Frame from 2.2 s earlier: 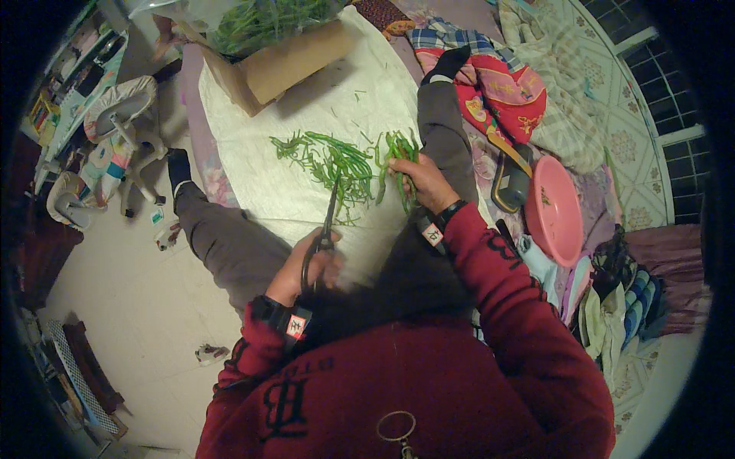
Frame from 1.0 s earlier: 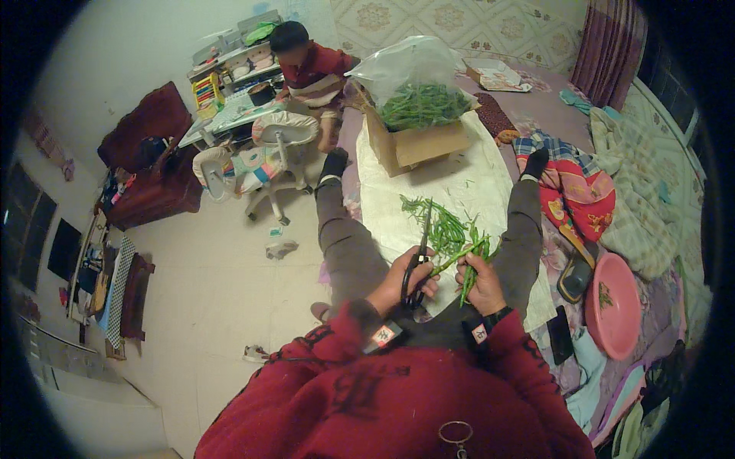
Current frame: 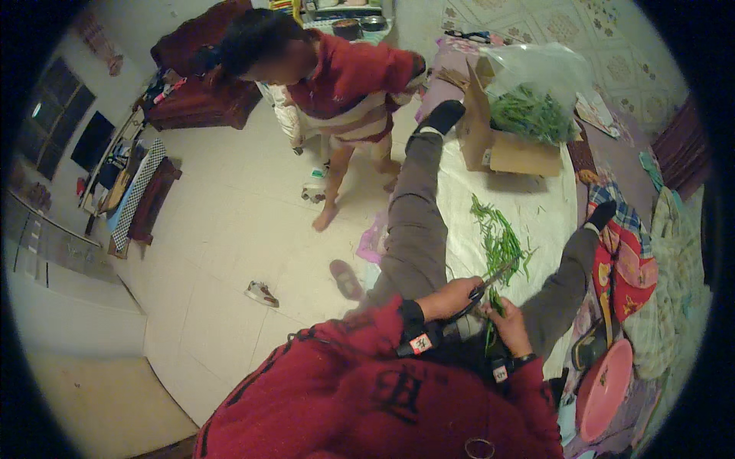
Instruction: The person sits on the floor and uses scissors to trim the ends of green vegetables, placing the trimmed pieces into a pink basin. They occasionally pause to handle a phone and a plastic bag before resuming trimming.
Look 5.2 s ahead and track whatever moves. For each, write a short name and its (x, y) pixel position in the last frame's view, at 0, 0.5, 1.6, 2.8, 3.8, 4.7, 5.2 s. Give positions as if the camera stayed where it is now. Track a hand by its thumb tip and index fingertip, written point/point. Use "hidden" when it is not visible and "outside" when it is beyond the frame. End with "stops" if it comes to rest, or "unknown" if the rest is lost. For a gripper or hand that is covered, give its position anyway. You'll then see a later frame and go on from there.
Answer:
black scissors: (479, 290) (476, 292) (471, 279) (469, 294) (469, 286) stops
bunch of green chili peppers: (494, 314) (489, 317) (526, 272) (520, 286) (537, 229) (500, 255) (514, 259)
left hand: (475, 301)/(480, 290) (479, 297)/(481, 287) (473, 293)/(477, 284) (464, 318)/(472, 301) (463, 303)/(472, 296) stops
right hand: (488, 311)/(488, 307) (480, 315)/(479, 305) (522, 273)/(527, 269) (512, 294)/(511, 290) (533, 227)/(537, 228) (502, 265)/(508, 261) (511, 268)/(517, 263)

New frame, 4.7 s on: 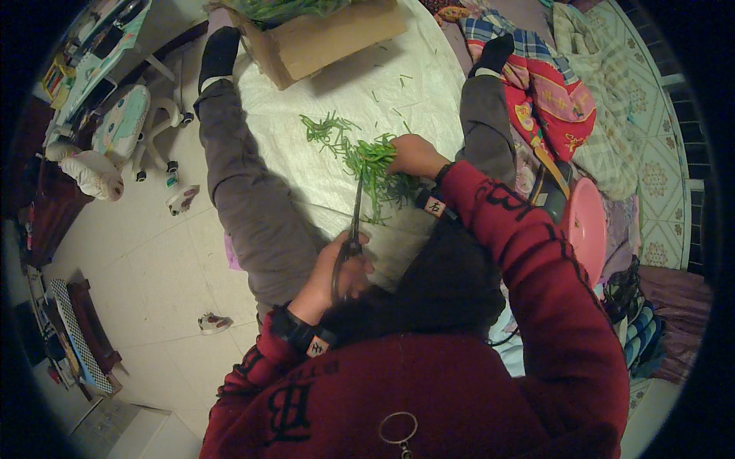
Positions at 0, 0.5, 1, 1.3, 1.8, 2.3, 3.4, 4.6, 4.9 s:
black scissors: (353, 236) (351, 236) (352, 235) (352, 235) (352, 234) (349, 235) (374, 238) (360, 232) (359, 235)
bunch of green chili peppers: (381, 158) (401, 155) (398, 164) (407, 169) (400, 175) (411, 155) (407, 145) (395, 159) (403, 150)
left hand: (365, 263)/(365, 239) (360, 258)/(364, 241) (361, 265)/(363, 238) (360, 256)/(364, 238) (361, 257)/(361, 238) (357, 254)/(362, 238) (368, 220)/(380, 228) (358, 232)/(373, 237) (355, 240)/(370, 235)
right hand: (390, 169)/(395, 159) (403, 168)/(408, 157) (401, 180)/(405, 165) (413, 184)/(417, 175) (400, 188)/(406, 179) (409, 167)/(412, 156) (413, 156)/(404, 144) (402, 169)/(399, 154) (398, 162)/(397, 151)

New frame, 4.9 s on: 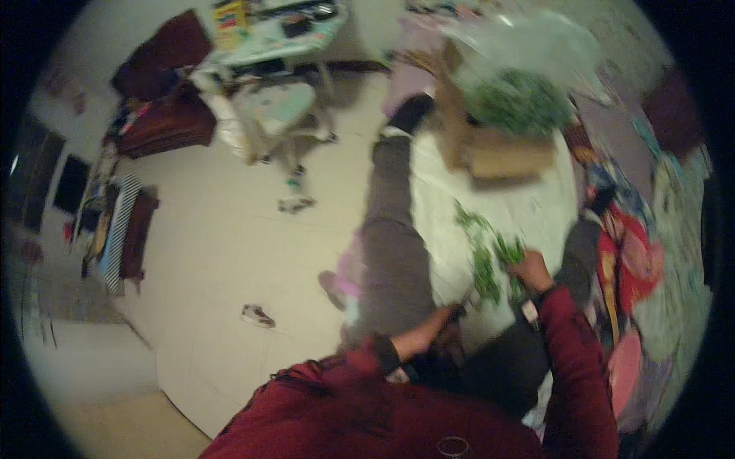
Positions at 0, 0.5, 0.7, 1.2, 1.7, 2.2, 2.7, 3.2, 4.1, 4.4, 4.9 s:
bunch of green chili peppers: (512, 259) (528, 274) (527, 276) (527, 276) (514, 283) (527, 285) (527, 284) (561, 239) (489, 264) (500, 260) (503, 257)
left hand: (456, 312)/(465, 314) (462, 325)/(466, 315) (466, 325)/(471, 316) (461, 330)/(476, 318) (455, 334)/(461, 329) (462, 340)/(467, 331) (458, 331)/(463, 328) (455, 321)/(461, 314) (454, 315)/(460, 305) stops
right hand: (505, 267)/(507, 258) (518, 281)/(520, 272) (517, 286)/(518, 277) (518, 281)/(518, 278) (503, 289)/(507, 290) (518, 293)/(518, 292) (516, 292)/(517, 280) (548, 246)/(549, 233) (483, 273)/(489, 259) (491, 270)/(495, 258) (494, 265)/(498, 258)

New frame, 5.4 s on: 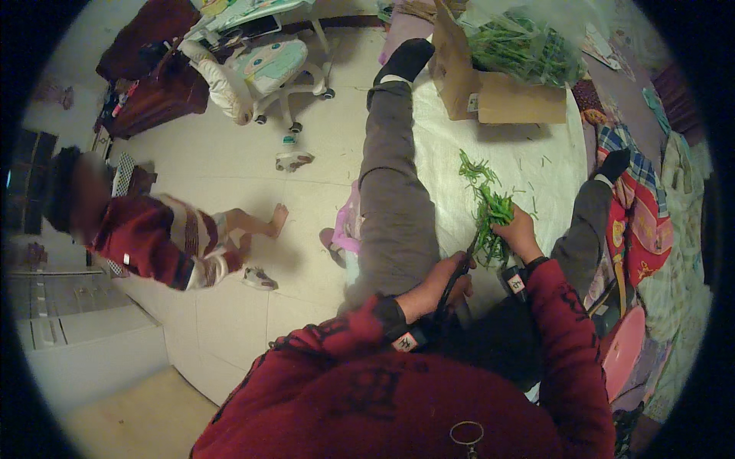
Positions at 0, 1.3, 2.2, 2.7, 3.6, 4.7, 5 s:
black scissors: (465, 262) (462, 259) (453, 255) (459, 256) (441, 241) (446, 234) (441, 238)
bunch of green chili peppers: (501, 216) (551, 231) (517, 231) (482, 247) (502, 239) (443, 289) (482, 294)
left hand: (467, 278)/(472, 265) (463, 247)/(472, 258) (458, 270)/(465, 258) (464, 272)/(468, 259) (450, 257)/(451, 249) (431, 239)/(438, 233) (444, 255)/(448, 249)
right hand: (492, 224)/(498, 207) (539, 233)/(544, 225) (508, 241)/(514, 228) (474, 258)/(475, 244) (489, 272)/(489, 253) (433, 319)/(435, 284) (467, 318)/(472, 292)

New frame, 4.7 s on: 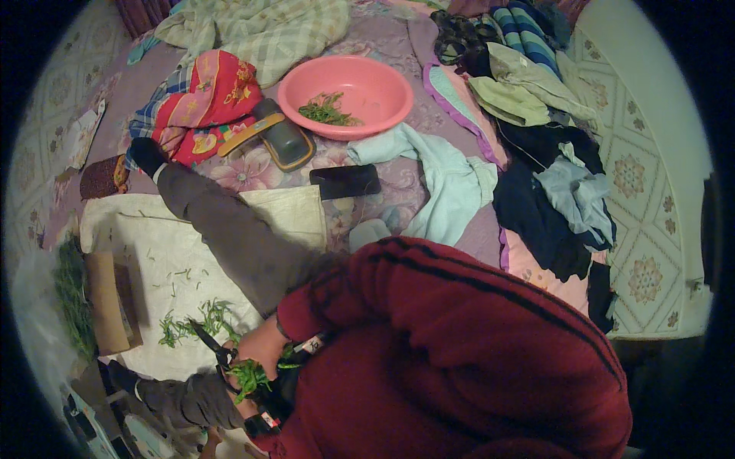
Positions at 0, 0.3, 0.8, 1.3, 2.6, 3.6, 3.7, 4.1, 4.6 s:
black scissors: (223, 353) (217, 372) (214, 366) (223, 361) (228, 356) (225, 356) (225, 357) (218, 360) (221, 352)
bunch of green chili peppers: (252, 375) (238, 356) (240, 326) (246, 344) (253, 343) (262, 344) (261, 344) (260, 340) (250, 335)
left hand: (226, 370)/(225, 358) (230, 369)/(229, 360) (234, 362)/(222, 350) (240, 357)/(227, 348) (243, 354)/(233, 344) (236, 352)/(222, 343) (236, 352)/(222, 344) (229, 351)/(217, 350) (236, 350)/(224, 347)
right hand: (279, 381)/(250, 380) (258, 371)/(240, 363) (240, 339)/(233, 334) (250, 355)/(242, 355) (256, 356)/(246, 354) (269, 354)/(254, 354) (267, 355)/(253, 354) (267, 350)/(252, 346) (254, 348)/(245, 342)

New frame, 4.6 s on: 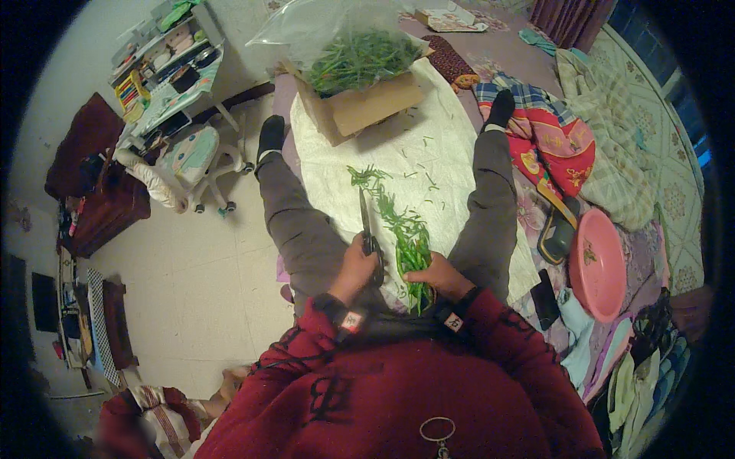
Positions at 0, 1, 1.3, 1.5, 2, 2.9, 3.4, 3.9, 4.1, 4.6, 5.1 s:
black scissors: (367, 238) (388, 241) stops
bunch of green chili peppers: (415, 270) (543, 202) (496, 208) (495, 192) (425, 80) (380, 55) (355, 55) (362, 51) (364, 49) (369, 47) (369, 44)
clear plastic bag of green peppers: (350, 46) (350, 46) (350, 46) (354, 46) (366, 50) (366, 64) (363, 62) (371, 72) (365, 72) (364, 69) (360, 60)
left hand: (374, 252)/(370, 238) (257, 107)/(239, 93) (269, 71)/(242, 55) (279, 63)/(267, 47) (301, 85)/(295, 68) (337, 112)/(344, 102) (331, 121)/(336, 112) (335, 140)/(341, 131) (335, 141)/(339, 133) (328, 128)/(330, 123) (311, 114)/(313, 107)
right hand: (405, 277)/(402, 264) (531, 210)/(536, 183) (481, 220)/(484, 189) (479, 203)/(482, 180) (407, 87)/(407, 74) (356, 55)/(354, 52) (331, 60)/(328, 53) (357, 38)/(349, 41) (339, 34)/(336, 36) (348, 49)/(362, 40) (344, 60)/(360, 55)

